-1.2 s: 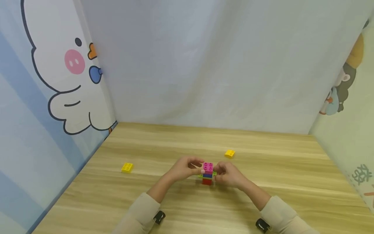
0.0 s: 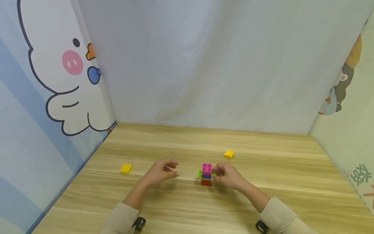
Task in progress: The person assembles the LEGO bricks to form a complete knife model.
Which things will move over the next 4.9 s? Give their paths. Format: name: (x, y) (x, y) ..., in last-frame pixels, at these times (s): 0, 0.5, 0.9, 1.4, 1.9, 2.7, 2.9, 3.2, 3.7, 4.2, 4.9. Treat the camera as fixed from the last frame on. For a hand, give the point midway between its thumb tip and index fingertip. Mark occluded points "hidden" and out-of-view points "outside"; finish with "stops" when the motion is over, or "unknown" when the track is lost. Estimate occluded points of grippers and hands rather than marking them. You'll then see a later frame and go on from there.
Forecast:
left hand: (177, 165) (170, 165) (162, 165) (154, 163) (150, 163) (140, 163) (136, 162) (131, 162) (128, 162) (129, 164) (128, 166)

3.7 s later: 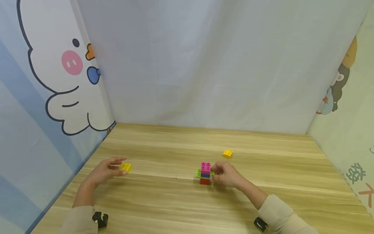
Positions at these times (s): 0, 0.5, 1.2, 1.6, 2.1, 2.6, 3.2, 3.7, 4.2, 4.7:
yellow square LEGO brick: (126, 168) (126, 168) (126, 167) (126, 169) (125, 168) (129, 166) (134, 163) (138, 160) (143, 159) (148, 160)
left hand: (128, 162) (129, 163) (128, 165) (127, 166) (128, 166) (131, 164) (137, 161) (142, 158) (145, 157) (150, 157)

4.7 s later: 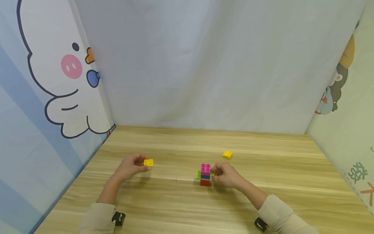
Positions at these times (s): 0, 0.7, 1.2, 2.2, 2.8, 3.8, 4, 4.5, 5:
yellow square LEGO brick: (148, 163) (154, 162) (161, 162) (175, 163) (183, 163) (195, 162) (198, 161) (204, 161) (205, 163)
left hand: (150, 160) (156, 160) (162, 160) (175, 161) (183, 161) (194, 160) (196, 159) (202, 158) (204, 160)

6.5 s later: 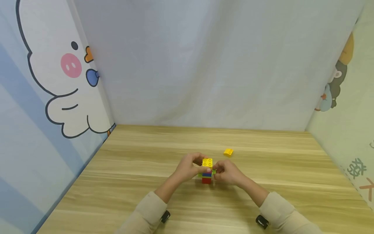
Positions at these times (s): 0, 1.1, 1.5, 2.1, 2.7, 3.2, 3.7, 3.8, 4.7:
left hand: (207, 161) (200, 164) (198, 168) stops
right hand: (210, 170) (210, 171) (209, 171) (209, 171) (210, 169) (216, 166) (221, 159) (223, 157) (228, 149)

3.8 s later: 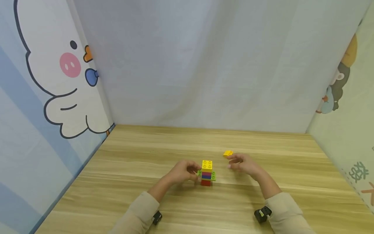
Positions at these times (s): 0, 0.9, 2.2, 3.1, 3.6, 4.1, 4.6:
yellow sloped LEGO brick: (228, 153) (228, 153) (230, 155) (228, 156) (224, 157) (222, 158) (216, 156)
right hand: (223, 159) (228, 150) (227, 153) (225, 154) (221, 155) (218, 157) (215, 154)

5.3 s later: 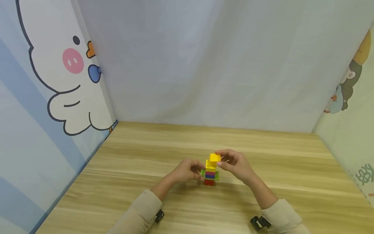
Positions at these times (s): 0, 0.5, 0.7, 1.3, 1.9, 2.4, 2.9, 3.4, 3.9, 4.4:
yellow square LEGO brick: (210, 166) (210, 166) (210, 166) (210, 166) (210, 166) (210, 166) (214, 165) (216, 159) (215, 156) (215, 152)
yellow sloped LEGO brick: (215, 159) (212, 161) (211, 162) (212, 162) (212, 163) (212, 163) (215, 157) (217, 152) (216, 149) (215, 147)
multicolored LEGO brick stack: (210, 176) (210, 176) (210, 176) (210, 176) (210, 176) (210, 176) (212, 172) (213, 168) (213, 166) (214, 164)
left hand: (201, 170) (201, 171) (201, 170) (202, 170) (202, 170) (202, 170) (204, 165) (207, 162) (207, 160) (208, 158)
right hand: (213, 156) (209, 158) (209, 158) (208, 158) (207, 160) (208, 160) (212, 154) (213, 147) stops

